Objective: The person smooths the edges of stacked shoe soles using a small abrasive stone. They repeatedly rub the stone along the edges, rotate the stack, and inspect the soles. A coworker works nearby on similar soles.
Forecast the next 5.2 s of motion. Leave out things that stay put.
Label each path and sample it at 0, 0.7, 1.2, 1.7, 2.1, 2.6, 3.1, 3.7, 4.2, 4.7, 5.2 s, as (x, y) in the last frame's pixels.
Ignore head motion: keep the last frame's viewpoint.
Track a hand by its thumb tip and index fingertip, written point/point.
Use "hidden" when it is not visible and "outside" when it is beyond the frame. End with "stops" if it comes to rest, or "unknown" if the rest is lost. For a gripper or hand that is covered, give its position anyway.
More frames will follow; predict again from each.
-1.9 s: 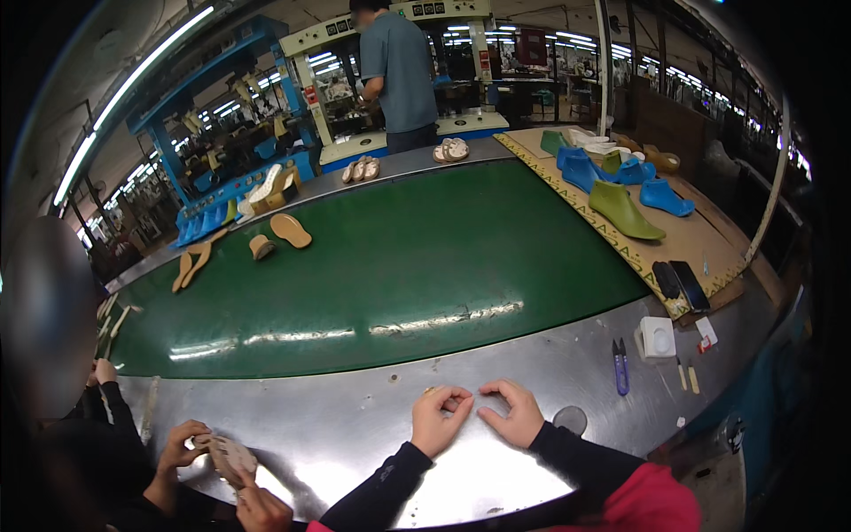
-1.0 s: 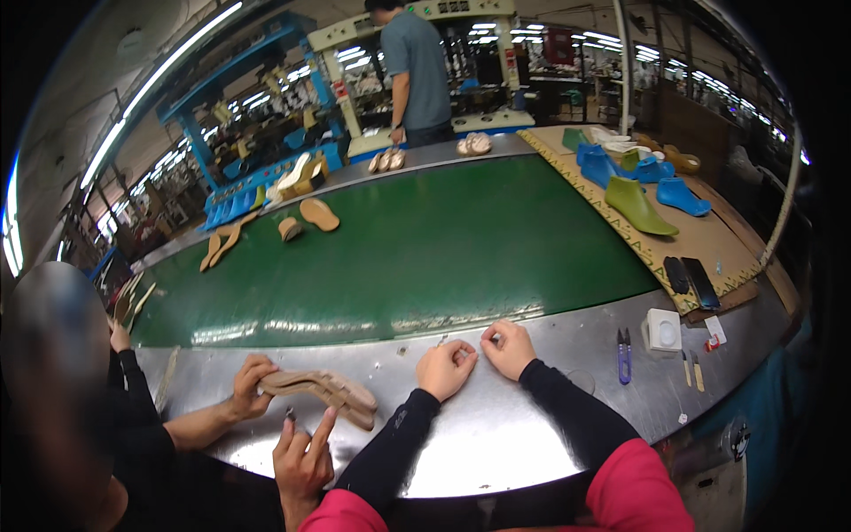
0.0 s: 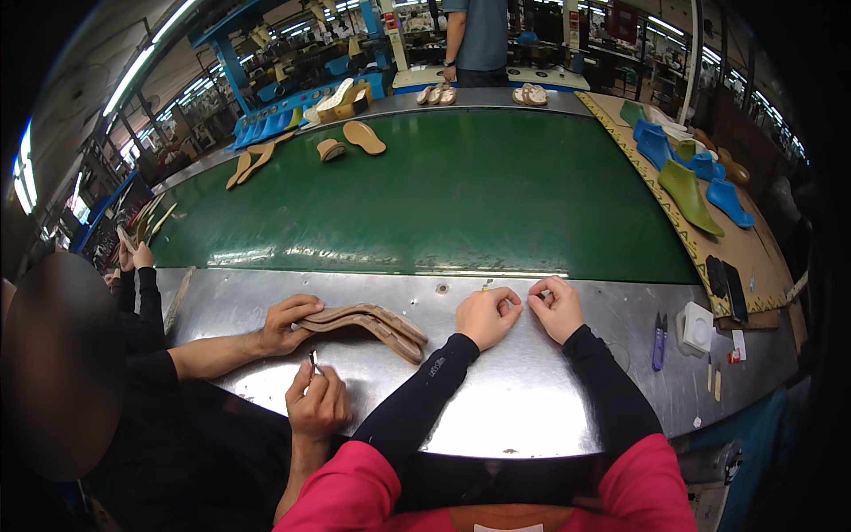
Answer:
pair of tan shoe soles: (364, 322) (364, 322) (365, 318) (420, 260) (476, 258) (448, 248) (518, 284) (463, 272) (518, 261) (546, 254) (579, 317)
round gray abrasive stone: (622, 365) (622, 365) (622, 365) hidden hidden hidden hidden hidden hidden (593, 350) (591, 350)
left hand: (519, 309)/(515, 306) (518, 308)/(514, 306) (520, 307)/(516, 305) (520, 310)/(520, 271) (481, 291)/(488, 232) (461, 255)/(478, 242) (549, 319)/(547, 279) (454, 266)/(478, 262) (525, 397)/(547, 340) (585, 381)/(598, 346) (569, 401)/(559, 398)
right hand: (532, 299)/(534, 295) (518, 301)/(520, 292) (415, 346)/(420, 307) (505, 286)/(505, 248) (515, 287)/(524, 253) (536, 309)/(505, 280) (579, 257)/(546, 279) (528, 301)/(519, 263) (525, 286)/(537, 252) (533, 278)/(553, 245) (564, 333)/(581, 309)

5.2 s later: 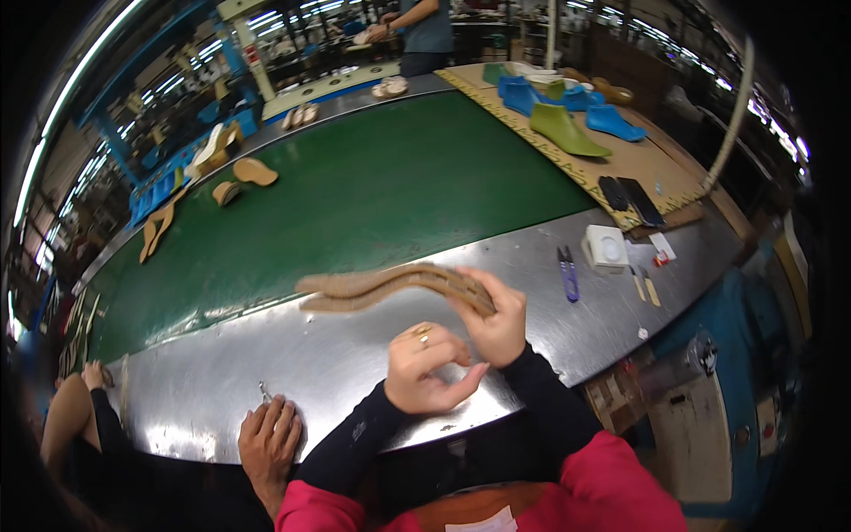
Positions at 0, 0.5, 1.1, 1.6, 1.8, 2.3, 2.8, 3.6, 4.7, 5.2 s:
pair of tan shoe soles: (396, 282) (458, 353) (456, 357) (457, 358) (457, 358) (451, 362) (455, 359) (456, 358) (446, 361) (433, 365)
small wooden-handled brush: (638, 285) (638, 285) (638, 283) (638, 282) (635, 280) (641, 274) (636, 252) (627, 251) (589, 331) (534, 362)
left hand: (477, 362)/(464, 363) (475, 361)/(476, 330) (485, 370)/(478, 340) (488, 371)/(482, 339) (492, 374)/(487, 340) (482, 373)/(480, 346) (468, 366)/(470, 343) (480, 376)/(475, 344) (486, 371)/(484, 337) (489, 371)/(488, 338)
right hand: (452, 300)/(459, 272) (553, 338)/(557, 315) (607, 254)/(622, 242) (634, 265)/(643, 267) (635, 287)/(645, 291) (642, 280)/(644, 281) (628, 248)/(630, 248) (618, 251)/(618, 249) (558, 332)/(560, 324) (502, 365)/(507, 356)

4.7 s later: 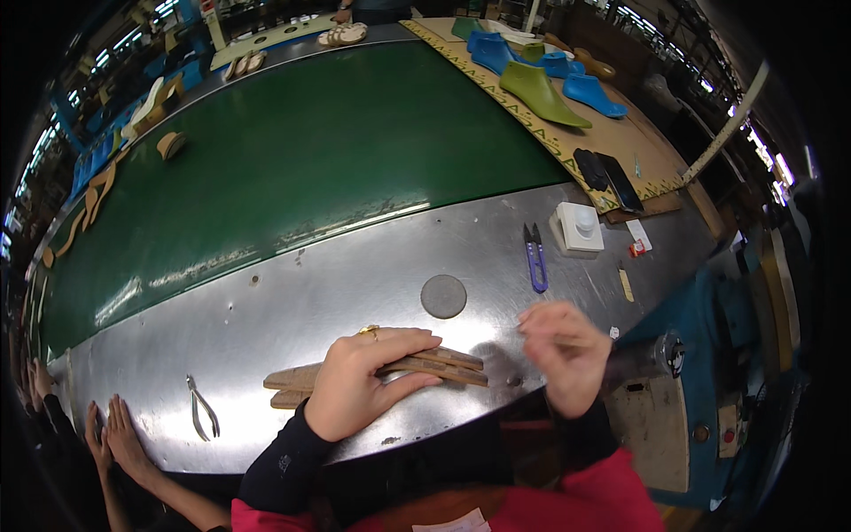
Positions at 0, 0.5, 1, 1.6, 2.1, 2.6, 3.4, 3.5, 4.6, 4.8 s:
pair of tan shoe soles: (386, 370) (370, 373) (365, 375) (369, 377) (381, 374) (388, 378) (392, 369) (392, 368) (386, 372) (382, 373)
small wooden-handled brush: (565, 343) (474, 392) (456, 396) (477, 395) (503, 277) (485, 205) (613, 221) (613, 219) (627, 227) (622, 244)
left hand: (435, 383)/(433, 341) (439, 384)/(438, 343) (441, 381)/(438, 345) (446, 380)/(439, 353) (442, 387)/(435, 358) (439, 394)/(434, 364) (434, 386)/(429, 357) (433, 386)/(428, 357) (441, 380)/(434, 353) (446, 379)/(438, 352)
right hand: (526, 339)/(530, 329) (455, 378)/(462, 369) (455, 377)/(460, 369) (463, 378)/(467, 370) (532, 254)/(509, 235) (468, 202)/(460, 184) (579, 216)/(601, 202) (575, 216)/(599, 202) (612, 208)/(612, 215) (616, 232)/(617, 231)

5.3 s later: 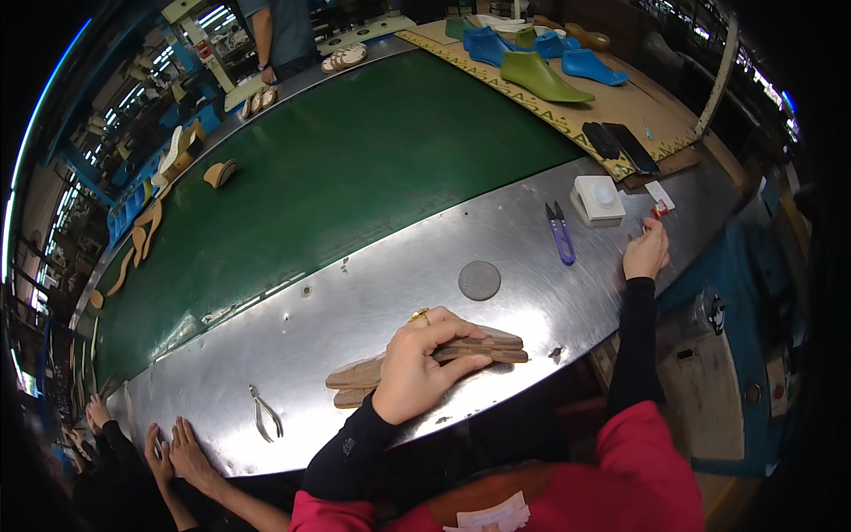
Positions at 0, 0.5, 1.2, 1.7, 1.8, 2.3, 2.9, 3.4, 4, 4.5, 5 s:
pair of tan shoe soles: (432, 356) (434, 356) (436, 354) (370, 339) (350, 326) (365, 317) (366, 320) (362, 337) (366, 319) (433, 282) (512, 309)
left hand: (485, 362)/(477, 337) (482, 364)/(473, 334) (456, 357)/(453, 323) (370, 327)/(357, 287) (339, 330)/(334, 286) (328, 316)/(329, 282) (314, 293)/(339, 273) (310, 287)/(354, 262) (318, 287)/(354, 258) (357, 280)/(371, 251) (367, 276)/(341, 255)
right hand: (642, 234)/(646, 220) (634, 238)/(638, 225) (637, 228)/(642, 220) (643, 225)/(644, 218) (646, 225)/(647, 218) (446, 402)/(455, 331) (428, 376)/(431, 332) (407, 402)/(407, 352) (405, 391)/(415, 326) (463, 292)/(437, 299) (530, 309)/(484, 320)

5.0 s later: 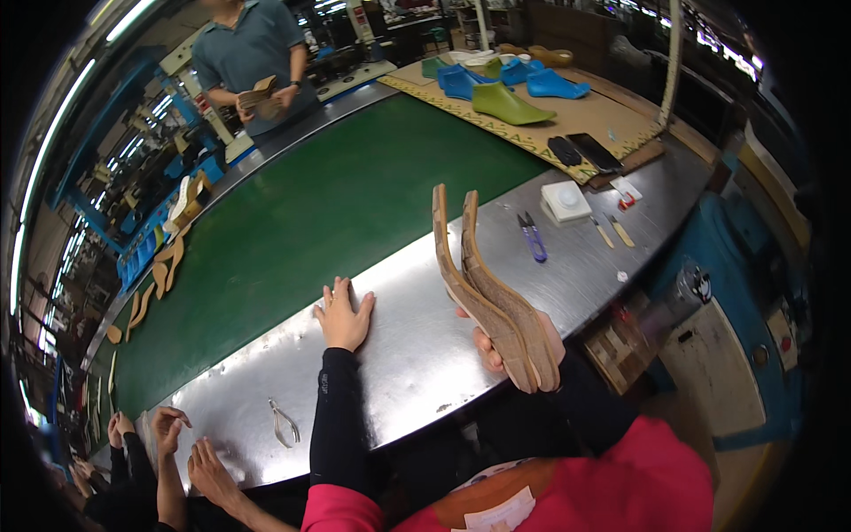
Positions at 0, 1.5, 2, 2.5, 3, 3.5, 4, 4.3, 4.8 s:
pair of tan shoe soles: (489, 299) (671, 334) (678, 336) (666, 322) (638, 314) (650, 340) (630, 342) (630, 340) (637, 322)
left hand: (370, 298)/(346, 282) (357, 284)/(335, 272) stops
right hand: (505, 298)/(466, 311) (677, 334)/(642, 317) (680, 342)/(644, 319) (673, 334)/(620, 328) (642, 352)/(624, 318) (653, 334)/(680, 323) (655, 331)/(680, 324) (660, 331)/(682, 324) (672, 345)/(691, 326)

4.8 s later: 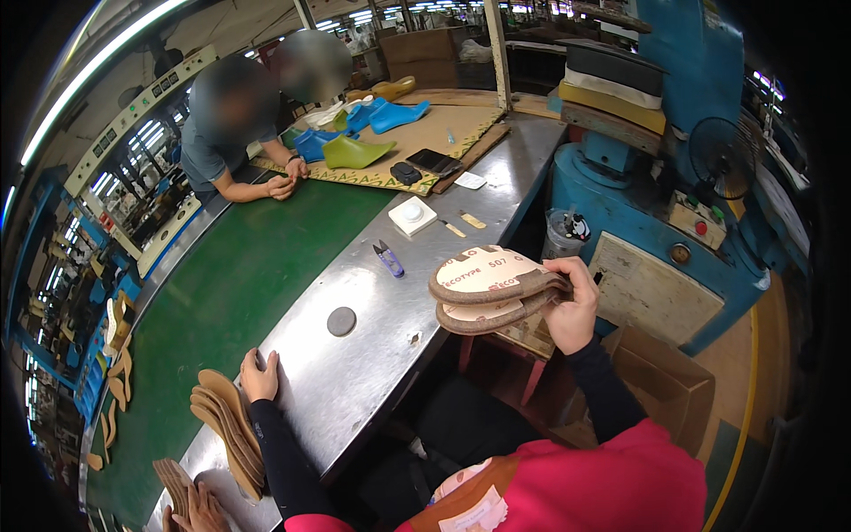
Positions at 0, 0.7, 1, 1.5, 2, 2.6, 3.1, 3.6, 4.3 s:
thick stack of tan shoe soles: (230, 431) (230, 431) (230, 431) (230, 431) (230, 431) (228, 430) (200, 356) (216, 327) (249, 327)
left hand: (272, 354)/(254, 350) (279, 352)/(261, 349) (285, 349)/(264, 347) (290, 349)/(271, 350) (263, 351)/(228, 339) (237, 412)/(187, 416) (223, 359)/(176, 345) (235, 331)/(214, 332) (294, 341)/(243, 328)
right hand: (545, 292)/(551, 267) (665, 380)/(679, 386) (643, 368)/(648, 368) (374, 334)/(373, 330) (279, 349)/(278, 342) (282, 363)/(276, 351) (263, 347)/(256, 331) (262, 351)/(252, 321) (270, 305)/(252, 299)

